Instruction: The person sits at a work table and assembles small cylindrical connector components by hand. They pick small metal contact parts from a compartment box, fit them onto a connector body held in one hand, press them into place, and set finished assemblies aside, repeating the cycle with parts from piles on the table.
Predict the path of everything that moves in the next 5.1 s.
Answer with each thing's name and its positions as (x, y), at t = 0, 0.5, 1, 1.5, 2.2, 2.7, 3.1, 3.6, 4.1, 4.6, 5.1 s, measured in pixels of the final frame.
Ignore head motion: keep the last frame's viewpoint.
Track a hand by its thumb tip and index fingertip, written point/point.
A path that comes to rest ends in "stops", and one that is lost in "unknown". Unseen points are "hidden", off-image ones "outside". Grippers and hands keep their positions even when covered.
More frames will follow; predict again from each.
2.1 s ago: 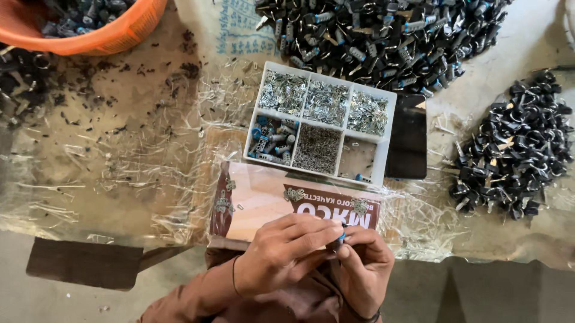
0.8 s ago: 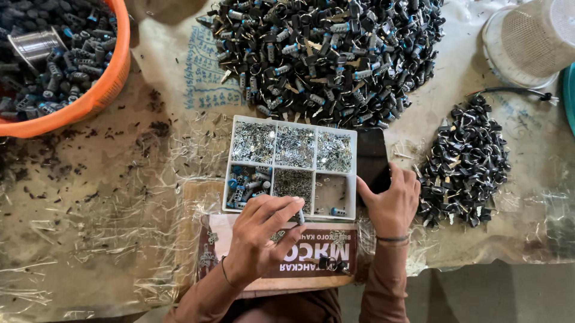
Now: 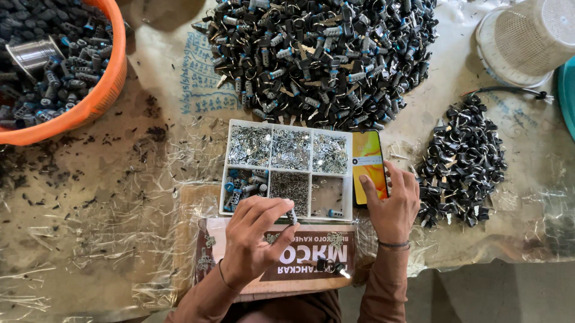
grey lock cylinder with blue cap: (292, 216) (289, 209) (287, 199) (291, 199) (293, 203) (292, 204) (293, 205) (295, 207) (292, 208) (288, 204) (290, 204)
left hand: (292, 226)/(288, 205) (291, 220)/(288, 194) (290, 209)/(279, 187) (293, 209)/(285, 187) (291, 212)/(292, 192) (291, 212)/(289, 192) (287, 216)/(290, 196) (287, 217)/(292, 197) (290, 218)/(291, 199) (290, 214)/(283, 193) (292, 215)/(285, 193)
right hand: (363, 177)/(387, 162) (361, 189)/(378, 174) (301, 187)/(305, 179) (304, 196)/(302, 189) (303, 204)/(303, 199) (303, 207)/(305, 201) (303, 213)/(301, 204) (304, 214)/(301, 206) (303, 202)/(305, 196) (304, 196)/(304, 192) (302, 208)/(301, 204)

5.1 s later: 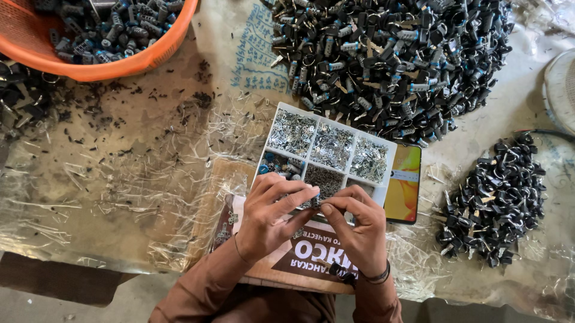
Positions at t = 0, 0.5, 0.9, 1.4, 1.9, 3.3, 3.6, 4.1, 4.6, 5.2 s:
grey lock cylinder with blue cap: (315, 200) (317, 203) (318, 205) (317, 204) (318, 204) (322, 205) (324, 205) (323, 205) (322, 211) (309, 214)
left hand: (314, 211)/(315, 189) (312, 213)/(318, 194) (316, 217)/(319, 196) (318, 216)/(318, 193) (318, 217)/(321, 194) (324, 218)/(321, 192) (323, 217)/(324, 193) (325, 217)/(324, 192) (322, 221)/(323, 197) (316, 228)/(309, 199)
right hand: (325, 206)/(324, 203) (322, 212)/(324, 204) (329, 209)/(328, 206) (326, 212)/(328, 205) (325, 213)/(329, 208) (331, 208)/(332, 203) (347, 206)/(347, 198) (332, 202)/(330, 199) (336, 212)/(339, 202) (361, 266)/(368, 259)

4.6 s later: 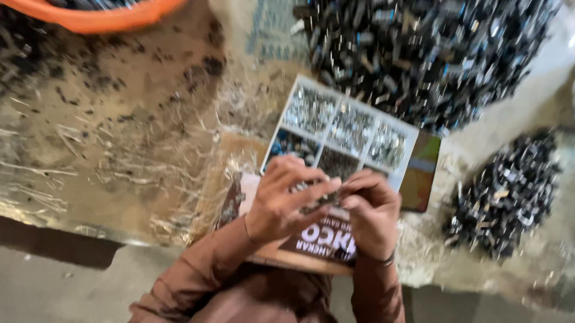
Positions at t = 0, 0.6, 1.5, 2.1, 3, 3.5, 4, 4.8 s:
grey lock cylinder with blue cap: (332, 195) (320, 198) (297, 254) (327, 297) (308, 286) (282, 261) (287, 270) (306, 284)
left hand: (330, 205)/(335, 181) (325, 212)/(322, 183) (298, 264)/(300, 240) (316, 309)/(328, 285) (298, 297)/(305, 272) (280, 273)/(280, 247) (285, 282)/(286, 256) (297, 295)/(306, 272)
right hand: (345, 196)/(349, 186) (365, 251)/(372, 245) (365, 236)/(370, 231) (342, 299)/(348, 301) (301, 265)/(313, 249) (299, 250)/(319, 236) (290, 266)/(303, 252) (314, 293)/(325, 296)

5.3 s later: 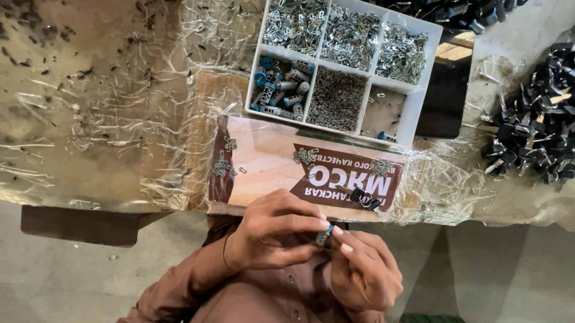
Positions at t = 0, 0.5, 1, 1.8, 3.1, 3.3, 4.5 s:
grey lock cylinder with blue cap: (324, 235) (311, 233) (306, 229) (316, 231) (324, 234) (326, 238) (310, 234)
left hand: (313, 248)/(323, 225) (303, 251)/(307, 222) (302, 244)/(304, 216) (310, 246)/(315, 218) (320, 246)/(319, 224) (321, 251)/(322, 227) (305, 249)/(305, 220)
right hand: (336, 233)/(349, 242) (361, 210)/(377, 205) (385, 176)/(395, 164) (385, 174)/(390, 164) (330, 236)/(337, 233) (336, 241)/(341, 223) (338, 231)/(343, 225)

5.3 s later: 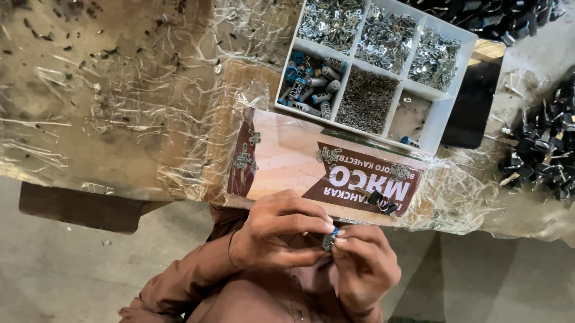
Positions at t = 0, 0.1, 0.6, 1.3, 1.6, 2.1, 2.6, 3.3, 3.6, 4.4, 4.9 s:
grey lock cylinder with blue cap: (330, 239) (332, 242) (233, 207) (256, 207) (288, 219) (320, 241) (326, 239) (326, 239) (240, 206) (283, 217) (317, 234)
left hand: (324, 255)/(328, 229) (326, 255)/(330, 232) (239, 221)/(221, 195) (259, 218)/(246, 193) (287, 233)/(280, 205) (312, 256)/(314, 225) (319, 252)/(321, 225) (318, 252)/(322, 229) (246, 225)/(229, 195) (285, 230)/(276, 203) (309, 251)/(310, 220)
right hand: (333, 246)/(342, 240) (338, 247)/(347, 233) (263, 204)/(270, 175) (282, 208)/(283, 187) (313, 230)/(320, 228) (325, 235)/(334, 228) (331, 245)/(342, 243) (325, 243)/(339, 218) (267, 199)/(272, 176) (300, 208)/(313, 188) (320, 249)/(326, 244)

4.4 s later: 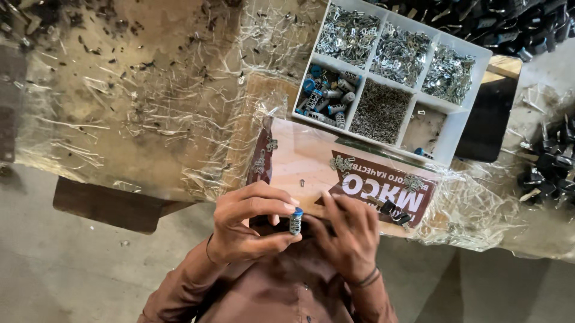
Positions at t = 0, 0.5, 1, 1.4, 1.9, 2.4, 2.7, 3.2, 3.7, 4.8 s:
grey lock cylinder with blue cap: (296, 222) (328, 241) (337, 241) (340, 243) (336, 228) (335, 226) (335, 234) (332, 229) hidden hidden
black-headed keys on a ring: (394, 213) (394, 213) (394, 213) (394, 213) (394, 213) (372, 236) (366, 236) (358, 238) (416, 142) hidden
left hand: (297, 235)/(289, 208) (320, 258)/(322, 227) (330, 257)/(334, 226) (333, 257)/(338, 227) (323, 231)/(342, 220) (335, 231)/(341, 217) (328, 238)/(340, 224) (328, 233)/(336, 217) (304, 206)/(301, 182) (281, 159)/(256, 117)
right hand: (313, 216)/(326, 196) (332, 258)/(337, 252) (349, 253)/(357, 249) (348, 257)/(355, 236) (383, 213)/(402, 207) (360, 238)/(371, 230) (350, 236)/(358, 229) (348, 227)/(348, 221) (411, 142)/(412, 130) (416, 199)/(420, 191)

